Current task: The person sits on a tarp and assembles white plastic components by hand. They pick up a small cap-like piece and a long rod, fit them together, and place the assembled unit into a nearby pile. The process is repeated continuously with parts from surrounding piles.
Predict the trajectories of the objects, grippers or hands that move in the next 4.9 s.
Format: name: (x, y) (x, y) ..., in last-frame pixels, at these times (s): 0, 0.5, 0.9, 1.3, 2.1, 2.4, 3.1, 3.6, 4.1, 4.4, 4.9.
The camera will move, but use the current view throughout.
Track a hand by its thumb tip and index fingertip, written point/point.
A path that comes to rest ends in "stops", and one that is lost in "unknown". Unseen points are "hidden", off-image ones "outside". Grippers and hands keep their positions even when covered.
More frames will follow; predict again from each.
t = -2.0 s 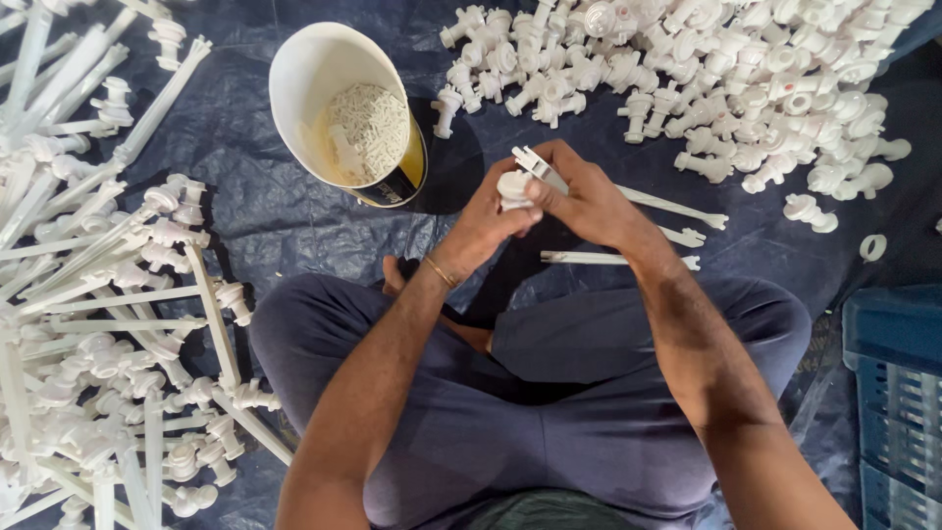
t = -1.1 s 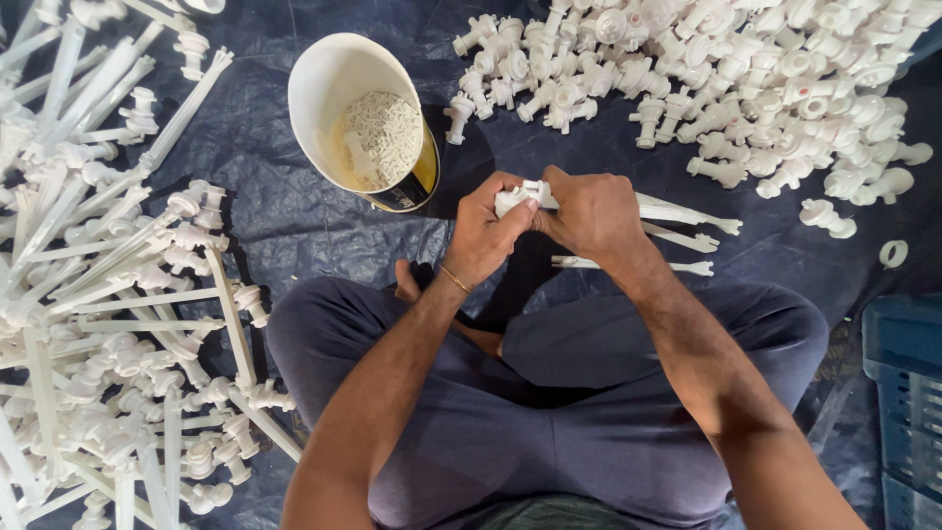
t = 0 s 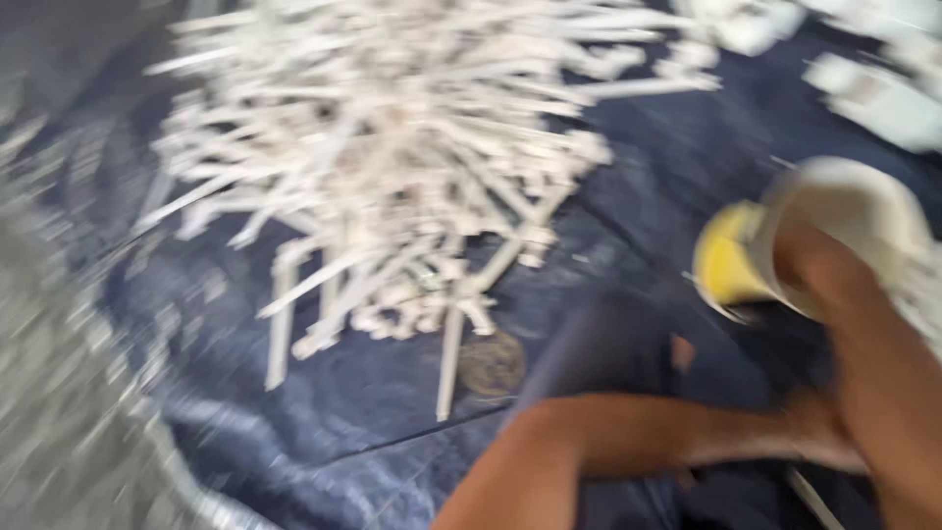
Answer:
white plastic valve cap: (820, 372) (829, 373) (832, 348) (837, 345) (836, 350) (838, 356) (845, 384) (852, 402) (853, 421) (864, 437) (849, 436)
long white plastic rod: (899, 425) (868, 410) (924, 400) (936, 397) outside outside outside outside outside outside (941, 524)
bunch of small white pins: hidden (804, 224) (885, 451) (753, 412) (762, 416) stops
small white pin: hidden hidden hidden hidden hidden (824, 411) (878, 424) (874, 414) hidden hidden hidden
left hand: (914, 466)/(922, 409) (868, 397)/(870, 386) (858, 365)/(841, 345) (859, 359)/(846, 347) (859, 366)/(846, 353) (856, 371)/(848, 360) (864, 398)/(867, 377) (873, 422)/(886, 393) (870, 436)/(898, 408) (878, 465)/(897, 426) (851, 460)/(895, 423)
right hand: (757, 216)/(756, 207) (814, 234)/(822, 227) (883, 453)/(885, 447) (752, 420)/(756, 413) (792, 428)/(788, 413) (819, 420)/(840, 418) (881, 433)/(894, 424) (881, 425)/(894, 430) (887, 430)/(902, 439) (872, 457)/(919, 444) (854, 440)/(863, 443)

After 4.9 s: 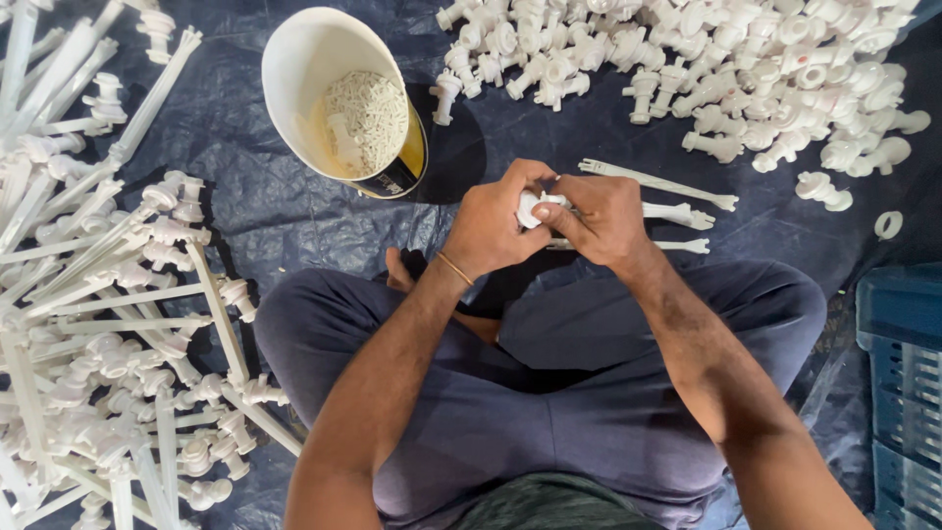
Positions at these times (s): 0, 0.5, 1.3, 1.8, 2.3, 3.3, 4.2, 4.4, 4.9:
white plastic valve cap: (531, 209) (742, 16) hidden hidden hidden hidden hidden hidden hidden
long white plastic rod: (626, 211) (647, 132) hidden hidden hidden hidden hidden hidden hidden
long white plastic rod: (658, 184) (658, 184) (658, 184) (648, 179) (571, 171) (627, 205) (556, 126) (559, 125) (587, 140)
white plastic valve cap: hidden hidden (624, 96) (489, 159) (512, 174) (517, 189) (472, 149) (473, 147) (494, 160)
left hand: (549, 223)/(544, 170) (507, 154)/(467, 105) (520, 157)/(505, 145) (498, 155)/(490, 142) (527, 189)/(531, 155) (533, 193)/(532, 189) (488, 152)/(484, 141) (489, 153)/(485, 141) (511, 164)/(509, 148)
right hand: (535, 211)/(551, 199) (616, 146)/(628, 106) (608, 123)/(611, 107) (596, 164)/(602, 141) (536, 203)/(558, 150) (518, 201)/(561, 185) (529, 220)/(523, 215) (527, 226)/(526, 211) (551, 166)/(548, 154)

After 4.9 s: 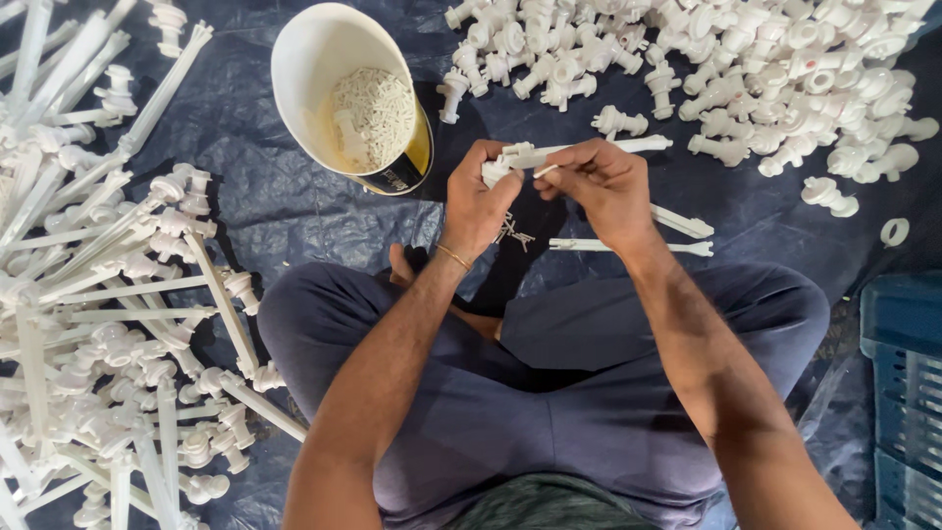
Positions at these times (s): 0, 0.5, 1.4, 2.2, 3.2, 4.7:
long white plastic rod: (592, 149) (595, 153) (623, 209) (652, 135) hidden hidden
long white plastic rod: (658, 215) (658, 215) (658, 215) (658, 215) (595, 157) (563, 160)
white plastic valve cap: (500, 168) (514, 178) (537, 187) (685, 30) hidden hidden
white plastic valve cap: (620, 122) (620, 122) (620, 122) (620, 122) (567, 140) (508, 173)
left hand: (517, 171)/(515, 156) (533, 183)/(528, 159) (553, 210)/(541, 155) (510, 156)/(488, 129) (538, 171)/(520, 153) (527, 160)/(514, 151)
right hand: (556, 174)/(554, 162) (536, 180)/(547, 173) (542, 191)/(565, 184) (649, 138)/(648, 108) (574, 160)/(578, 136) (552, 173)/(564, 153)

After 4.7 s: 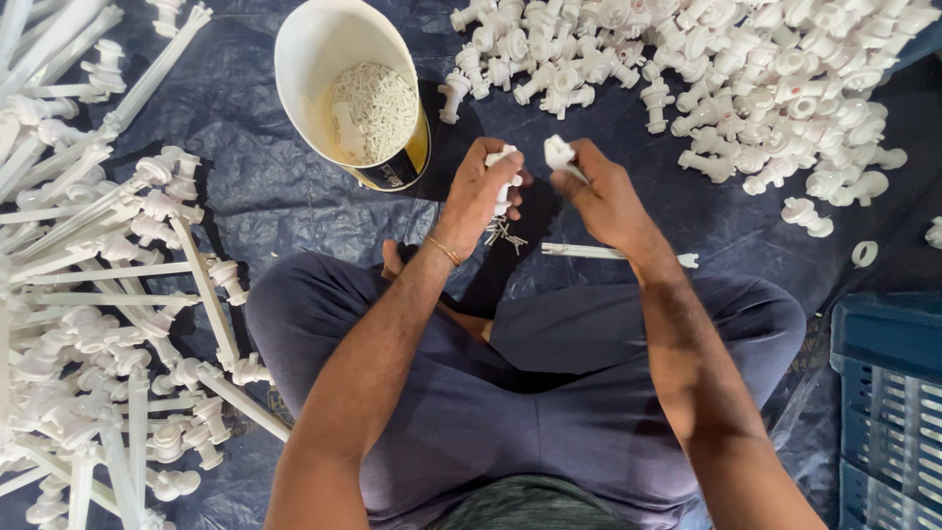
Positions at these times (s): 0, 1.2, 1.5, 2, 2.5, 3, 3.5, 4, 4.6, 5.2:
long white plastic rod: (568, 165) (573, 144) (566, 142) (573, 142) (583, 158) (579, 145) (628, 212) (618, 217) (563, 180) hidden
white plastic valve cap: (503, 177) (487, 156) (489, 157) (495, 160) (515, 180) (531, 197) (539, 203) (533, 203) (507, 165) hidden
left hand: (525, 164)/(511, 155) (505, 161)/(498, 154) (503, 158)/(494, 153) (512, 165)/(501, 151) (535, 182)/(521, 163) (547, 201)/(536, 167) (556, 227)/(551, 187) (572, 223)/(536, 191) (517, 153)/(495, 136) (508, 152)/(492, 134)
right hand: (548, 179)/(559, 161) (536, 197)/(549, 174) (532, 248)/(534, 234) (532, 201)/(533, 188) (535, 182)/(538, 177) (547, 186)/(552, 188) (538, 207)/(558, 181) (534, 209)/(556, 207) (566, 199)/(583, 161) (670, 132)/(703, 114)

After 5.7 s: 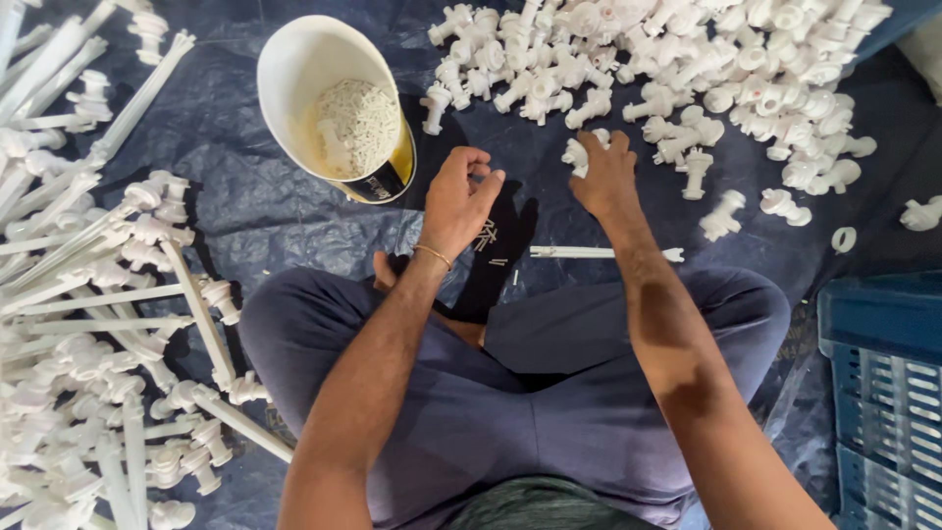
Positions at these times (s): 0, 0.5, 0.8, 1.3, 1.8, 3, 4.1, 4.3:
long white plastic rod: (605, 253) (609, 251) (557, 182) (565, 198) (579, 205) (532, 143) (542, 146) (550, 148)
white plastic valve cap: (583, 152) (478, 181) (473, 171) (496, 188) (504, 190) (462, 162) (469, 166) (481, 173)
left hand: (500, 174)/(484, 159) (501, 173)/(492, 163) (505, 177)/(474, 155) (497, 177)/(503, 176) (523, 200)/(521, 180) (478, 163)/(471, 155) (487, 172)/(479, 157) (498, 178)/(490, 159)
right hand: (574, 183)/(586, 130) (554, 255)/(554, 220) (549, 198)/(551, 175) (507, 219)/(535, 173) (507, 210)/(535, 182) (507, 233)/(488, 219) (521, 194)/(517, 183) (532, 172)/(527, 158)

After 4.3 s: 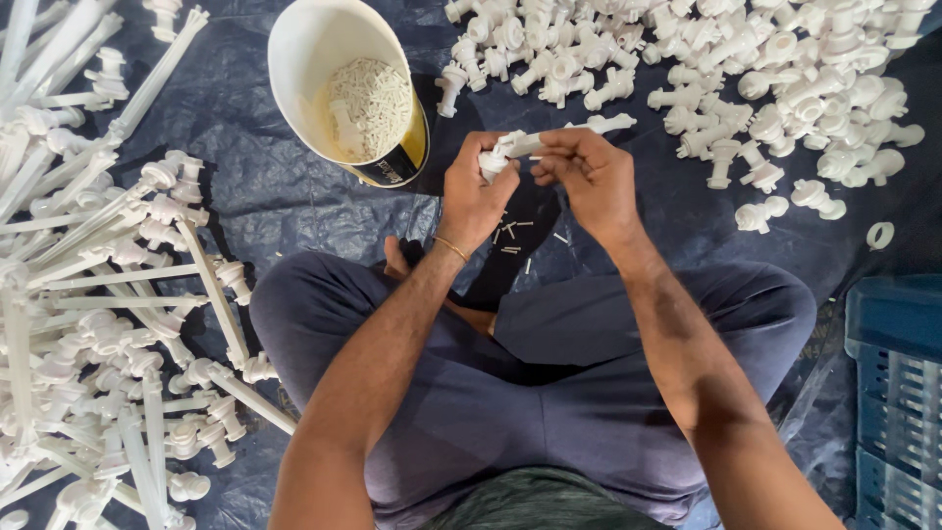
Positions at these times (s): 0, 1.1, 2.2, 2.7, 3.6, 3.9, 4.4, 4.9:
long white plastic rod: (571, 132) (564, 124) (605, 190) (606, 194) (612, 137) hidden hidden hidden
white plastic valve cap: (497, 158) (516, 178) (517, 185) (512, 184) (645, 27) hidden hidden hidden
white plastic valve cap: (583, 134) (583, 134) (583, 134) (583, 134) (583, 134) (575, 132) (520, 163) (514, 139)
left hand: (515, 164)/(507, 143) (533, 183)/(521, 149) (550, 199)/(529, 148) (547, 189)/(525, 149) (498, 128)/(465, 102) (499, 144)/(480, 116) (525, 185)/(523, 132) (531, 156)/(511, 124)
right hand: (551, 158)/(545, 143) (531, 169)/(556, 155) (526, 191)/(543, 183) (521, 184)/(539, 184) (602, 131)/(600, 102) (557, 160)/(566, 117) (526, 161)/(524, 147) outside

